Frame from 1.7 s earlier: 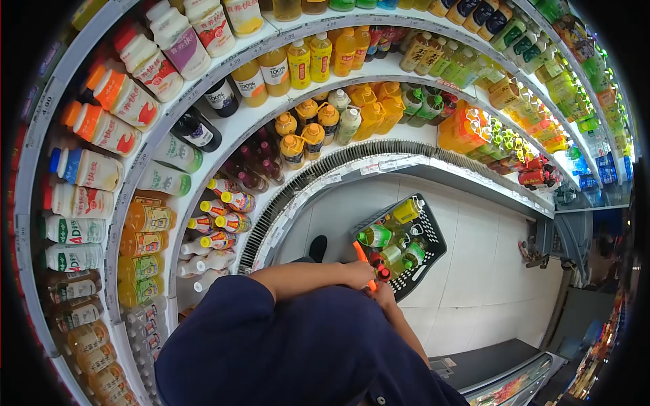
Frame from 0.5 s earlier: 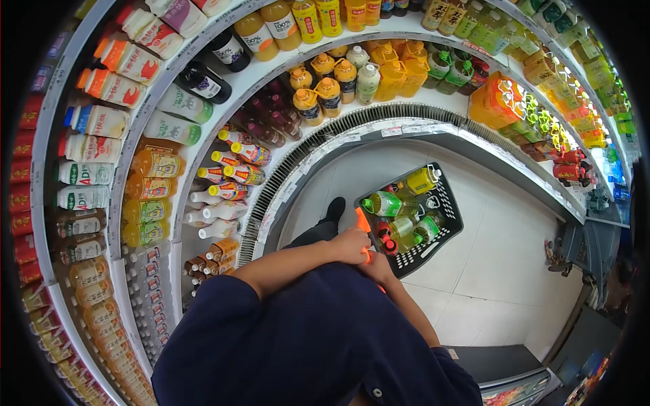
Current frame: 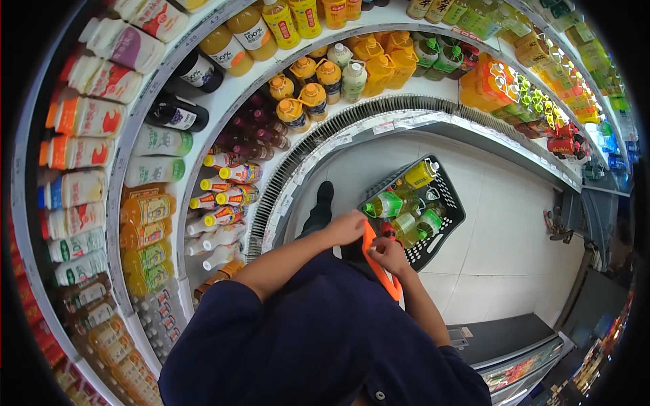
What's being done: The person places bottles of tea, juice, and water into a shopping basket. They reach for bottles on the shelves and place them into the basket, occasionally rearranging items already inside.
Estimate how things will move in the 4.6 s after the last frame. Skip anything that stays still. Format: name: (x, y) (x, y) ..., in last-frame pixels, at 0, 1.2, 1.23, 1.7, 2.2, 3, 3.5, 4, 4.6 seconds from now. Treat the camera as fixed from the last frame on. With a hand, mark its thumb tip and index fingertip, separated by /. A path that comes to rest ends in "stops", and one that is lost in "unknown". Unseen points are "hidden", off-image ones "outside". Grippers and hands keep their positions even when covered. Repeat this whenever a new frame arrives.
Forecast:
orange juice bottle with navy label: (292, 115) (292, 120) (292, 120) (301, 127) (385, 182) (404, 197) (365, 209) stops
orange juice bottle with navy label: (314, 101) (322, 110) (322, 111) (349, 145) (423, 238) (420, 214) (419, 211) (410, 210) (410, 210)
left hand: (362, 227)/(364, 220) (301, 113)/(296, 117) (301, 112)/(295, 117) (311, 116)/(304, 120) (415, 186)/(409, 180) (413, 222)/(411, 217) (405, 207)/(403, 201) (397, 227)/(397, 220) (377, 279)/(367, 268)
right hand: (369, 252)/(374, 248) (320, 98)/(318, 102) (320, 99)/(319, 102) (359, 125)/(357, 130) (446, 238)/(442, 244) (427, 239)/(426, 240) (424, 234)/(435, 226) (393, 259)/(396, 253) (373, 284)/(383, 285)

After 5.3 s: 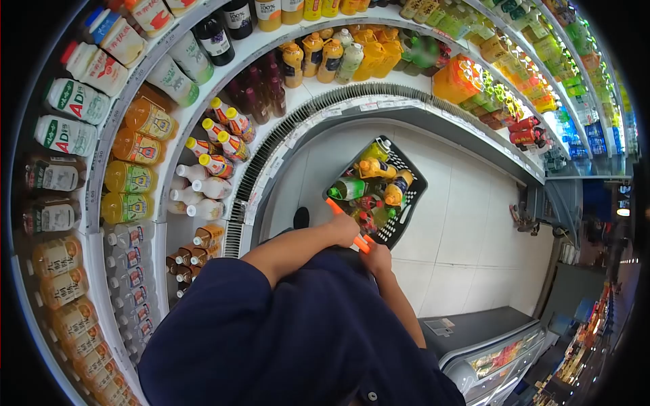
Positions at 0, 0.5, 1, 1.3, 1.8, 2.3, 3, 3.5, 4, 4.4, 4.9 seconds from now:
black shopping basket with orange handle: (377, 193) (362, 212) (355, 222) (351, 226) (352, 225) (352, 229) (343, 236) (341, 238) (341, 246) (330, 268) (314, 290)
left hand: (345, 239)/(344, 236) (335, 276)/(332, 272) (332, 292)/(329, 288) (335, 297)/(332, 293) (334, 293)/(332, 288) (325, 296)/(325, 291) (323, 308)/(326, 303) (322, 304)/(325, 300) (312, 314)/(312, 310) (298, 331)/(298, 329) (307, 357)/(308, 355)
right hand: (360, 249)/(365, 247) (351, 282)/(357, 281) (347, 295)/(355, 291) (351, 300)/(358, 294) (353, 293)/(358, 289) (343, 298)/(349, 294) (345, 309)/(351, 307) (343, 310)/(348, 304) (331, 323)/(335, 321) (317, 341)/(321, 339) (328, 362)/(332, 358)

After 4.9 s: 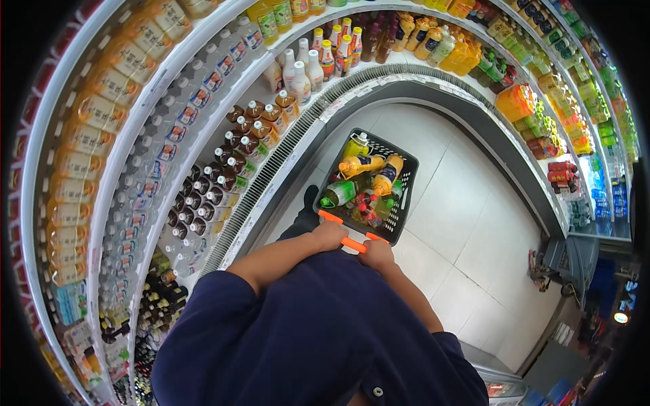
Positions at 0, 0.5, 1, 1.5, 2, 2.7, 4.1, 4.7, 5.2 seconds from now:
black shopping basket with orange handle: (367, 186) (363, 187) (363, 192) (359, 199) (357, 198) (354, 199) stops
clear water bottle with portrait label: hidden hidden hidden hidden hidden hidden (183, 125) (182, 140) (304, 182)
clear water bottle with portrait label: hidden hidden hidden hidden hidden hidden (193, 115) (201, 120) (347, 193)
left hand: (339, 240)/(340, 239) (340, 245)/(343, 244) (315, 239)/(318, 238) (309, 250)/(312, 248) (312, 256)/(318, 252) (265, 235)/(265, 234) (169, 125)/(160, 120) (174, 131)/(165, 127) (292, 182)/(286, 172)
right hand: (362, 253)/(366, 252) (363, 256)/(369, 253) (335, 255)/(343, 252) (332, 267)/(338, 265) (335, 267)/(341, 266) (310, 253)/(312, 245) (178, 110)/(177, 106) (189, 123)/(185, 112) (340, 195)/(344, 184)

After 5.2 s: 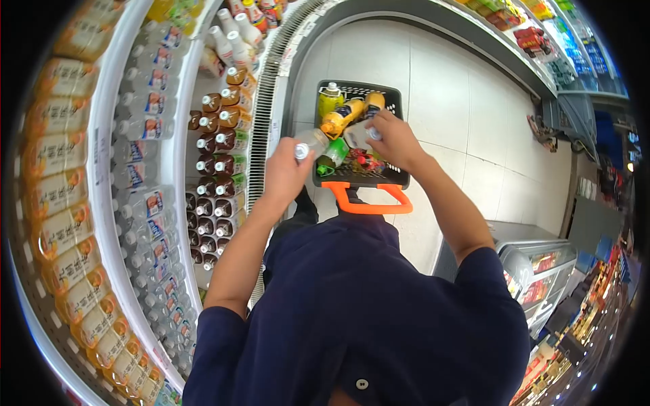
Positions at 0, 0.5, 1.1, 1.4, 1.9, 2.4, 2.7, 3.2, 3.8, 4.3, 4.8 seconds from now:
clear water bottle with portrait label: (312, 145) (365, 156) (374, 160) (375, 162) stops
clear water bottle with portrait label: (361, 134) (391, 164) stops
yellow tea bottle with cream label: (59, 232) (59, 232) (59, 232) (59, 232) (59, 232) (59, 232) (59, 232) (54, 193) (43, 206) (233, 119) (355, 153)
yellow tea bottle with cream label: (25, 233) (25, 233) (25, 233) (25, 233) (25, 233) (25, 233) (25, 233) (30, 192) hidden (283, 77) (399, 158)
left hand: (312, 154)/(299, 147) (380, 168)/(376, 160) (381, 169)/(383, 164) (382, 176)/(383, 172) (328, 178)/(324, 169) (149, 194)/(137, 188) unknown
right hand: (369, 141)/(367, 128) (404, 169)/(407, 162) (399, 179)/(401, 172) (396, 180)/(397, 174) (393, 182)/(393, 180) (260, 137)/(256, 126) (48, 168)/(36, 147) unknown

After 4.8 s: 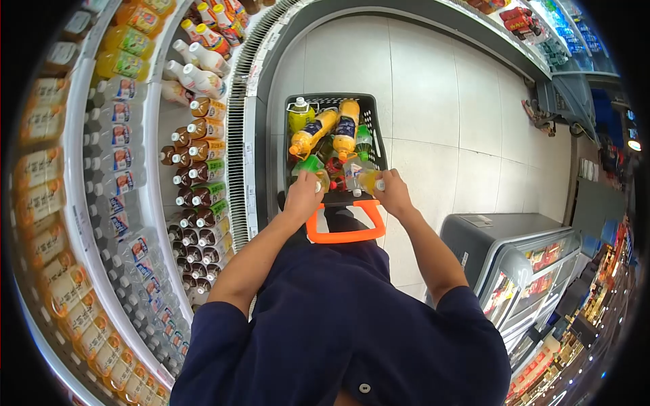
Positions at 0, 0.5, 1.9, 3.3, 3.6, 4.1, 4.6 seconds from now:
black shopping basket with orange handle: (334, 150) (334, 150) (334, 151) (332, 151) (329, 161) (331, 192) (332, 212)
yellow tea bottle with cream label: (318, 180) (323, 163) (301, 297) stops
yellow tea bottle with cream label: (367, 180) (373, 157) (322, 154) (336, 161) stops
left hand: (322, 189)/(315, 181) (323, 175)/(323, 169) (302, 213)/(298, 208) (327, 247)/(324, 240) (321, 252)/(321, 247) (329, 284)/(328, 280) (344, 305)/(342, 301)
right hand: (375, 190)/(379, 178) (377, 178)/(381, 168) (308, 191)/(313, 182) (350, 241)/(355, 239) (346, 253)/(352, 250) (361, 279)/(363, 275) (371, 294)/(374, 291)

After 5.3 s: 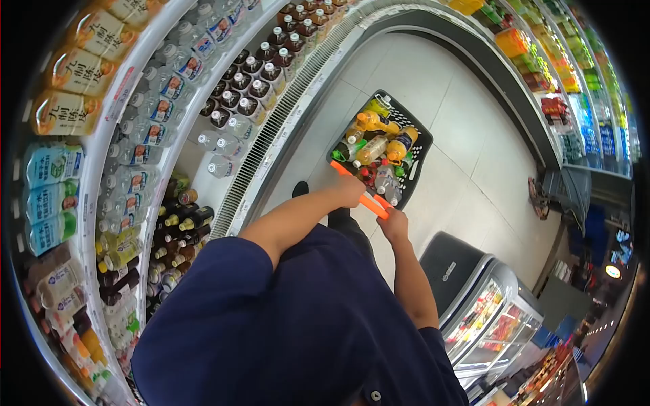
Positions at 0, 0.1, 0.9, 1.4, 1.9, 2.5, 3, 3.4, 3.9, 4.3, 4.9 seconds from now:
black shopping basket with orange handle: (381, 150) (379, 156) (343, 219) (331, 227) (321, 224) (317, 230) (316, 222) (313, 214) (327, 210) (336, 214) (351, 207)
clear water bottle with pale label: (220, 166) (220, 166) (220, 166) (220, 166) (220, 166) (220, 166) (220, 166) (220, 166) (221, 165) (225, 179) (320, 214)
left hand: (353, 199)/(355, 196) (345, 203)/(347, 201) (313, 270)/(314, 266) (315, 285)/(315, 279) (311, 287)/(313, 280) (299, 287)/(306, 276) (249, 261)/(248, 254) (212, 198)/(204, 190) (221, 169)/(213, 159) (226, 185)/(218, 179) (316, 234)/(312, 228)
right hand: (381, 218)/(385, 217) (372, 223)/(378, 221) (343, 278)/(348, 275) (344, 288)/(352, 285) (330, 290)/(339, 284) (322, 291)/(332, 286) (306, 289)/(315, 280) (299, 284)/(308, 279) (300, 280)/(310, 277) (302, 282)/(313, 279) (325, 223)/(319, 221)

